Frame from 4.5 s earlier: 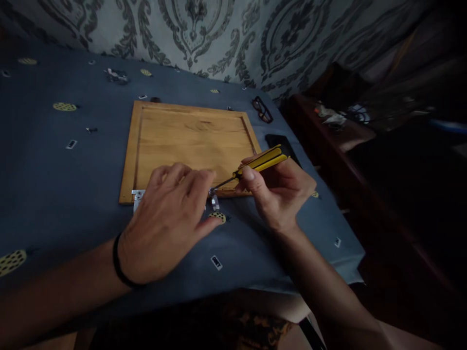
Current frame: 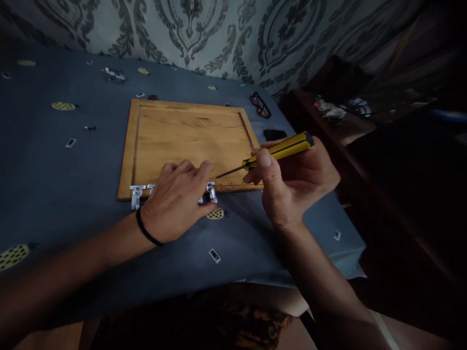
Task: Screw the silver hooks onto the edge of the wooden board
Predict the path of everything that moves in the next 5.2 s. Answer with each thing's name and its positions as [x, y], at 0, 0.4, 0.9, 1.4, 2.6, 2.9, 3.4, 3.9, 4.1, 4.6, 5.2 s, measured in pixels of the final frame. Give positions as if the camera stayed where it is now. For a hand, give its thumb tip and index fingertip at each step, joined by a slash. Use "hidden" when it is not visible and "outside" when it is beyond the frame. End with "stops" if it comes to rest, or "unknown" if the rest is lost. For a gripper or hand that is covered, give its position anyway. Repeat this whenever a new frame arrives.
yellow and black screwdriver: [269, 154] [265, 155] [258, 159] [257, 158] [246, 164] [250, 162] [264, 159] [253, 160] [249, 162] stops
right hand: [256, 148]/[262, 154] [248, 152]/[257, 156] [238, 159]/[249, 162] [233, 163]/[247, 163] [230, 166]/[230, 159] [224, 166]/[236, 164] [257, 153]/[252, 157] [239, 157]/[240, 164] [236, 160]/[237, 161] [232, 164]/[233, 153] [234, 165]/[234, 166]

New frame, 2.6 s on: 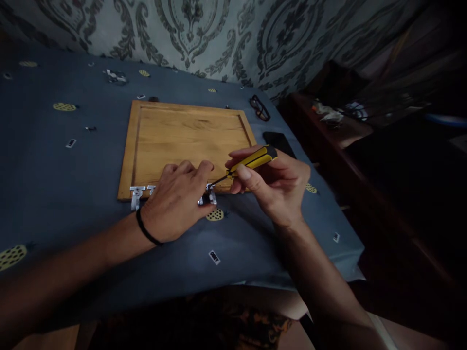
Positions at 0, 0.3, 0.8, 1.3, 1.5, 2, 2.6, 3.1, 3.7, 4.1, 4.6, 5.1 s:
yellow and black screwdriver: [247, 165] [250, 163] [264, 160] [253, 162] [249, 163] [248, 163] [247, 163] [246, 162] [241, 164] [237, 169] [239, 172] [243, 162]
right hand: [230, 167]/[230, 160] [224, 167]/[236, 166] [257, 155]/[252, 158] [239, 158]/[241, 165] [236, 161]/[237, 162] [232, 165]/[233, 154] [234, 166]/[234, 167] [227, 165]/[230, 164] [261, 131]/[238, 145] [280, 87]/[256, 183] [244, 120]/[237, 191] [290, 87]/[235, 165]

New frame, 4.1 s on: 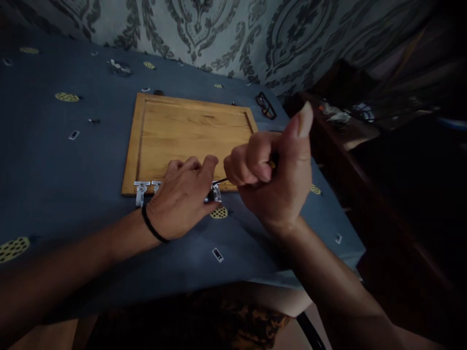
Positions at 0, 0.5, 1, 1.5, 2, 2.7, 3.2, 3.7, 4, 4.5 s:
yellow and black screwdriver: [254, 167] [257, 171] [261, 160] [268, 157] [264, 152] [258, 161] [258, 160] [255, 161] [259, 153] [249, 164]

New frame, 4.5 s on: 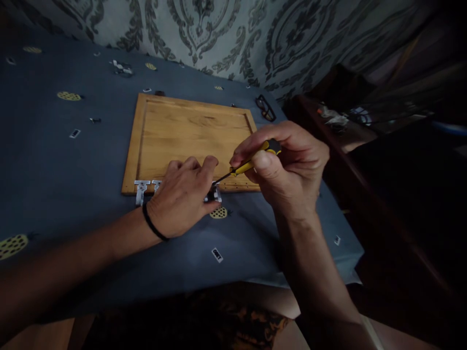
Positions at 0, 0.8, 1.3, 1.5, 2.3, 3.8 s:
yellow and black screwdriver: [250, 162] [253, 162] [279, 157] [273, 154] [254, 157] [263, 154]
left hand: [215, 200]/[216, 168] [215, 199]/[217, 170] [214, 199]/[217, 170] [215, 199]/[218, 170] [214, 198]/[219, 171] [192, 169]/[187, 146]
right hand: [249, 153]/[246, 148] [246, 160]/[250, 152] [298, 133]/[282, 132] [300, 125]/[284, 129] [257, 145]/[253, 140] [277, 132]/[263, 134]

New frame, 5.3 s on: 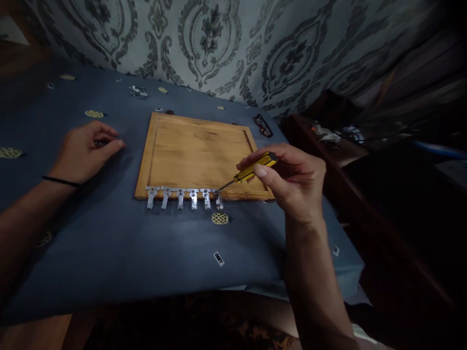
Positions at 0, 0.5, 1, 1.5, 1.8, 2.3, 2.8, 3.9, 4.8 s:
yellow and black screwdriver: [250, 171] [248, 172] [252, 169] [254, 167] [250, 167] [248, 170] [251, 170] [253, 171] [264, 168]
left hand: [124, 141]/[119, 136] [123, 142]/[119, 137] [125, 144]/[120, 138] [126, 144]/[121, 139] [125, 146]/[122, 139] [126, 147]/[124, 142] [210, 205]/[209, 168] [220, 204]/[223, 178] [219, 205]/[222, 172]
right hand: [248, 167]/[247, 161] [233, 172]/[257, 173] [256, 158]/[259, 150] [257, 153]/[259, 149] [251, 154]/[253, 152] [249, 165]/[250, 156] [251, 162]/[245, 152] [248, 166]/[245, 157] [268, 153]/[263, 152]

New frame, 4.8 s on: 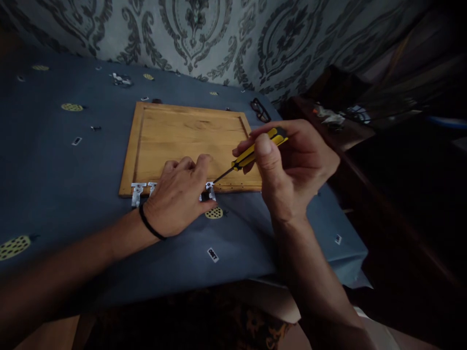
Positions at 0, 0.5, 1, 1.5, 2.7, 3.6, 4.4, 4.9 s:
yellow and black screwdriver: [252, 155] [237, 159] [251, 151] [240, 158] [304, 230] [291, 232] [295, 232] [292, 227]
left hand: [211, 199]/[212, 163] [212, 198]/[213, 165] [211, 199]/[211, 172] [213, 197]/[209, 167] [41, 127]/[49, 125] [154, 212]/[154, 169] [159, 209]/[155, 171] [160, 216]/[149, 169]
right hand: [256, 136]/[250, 136] [236, 147]/[235, 143] [258, 131]/[253, 134] [244, 139]/[241, 138] [346, 210]/[305, 202] [315, 208]/[289, 203] [316, 206]/[292, 205] [308, 200]/[290, 203]

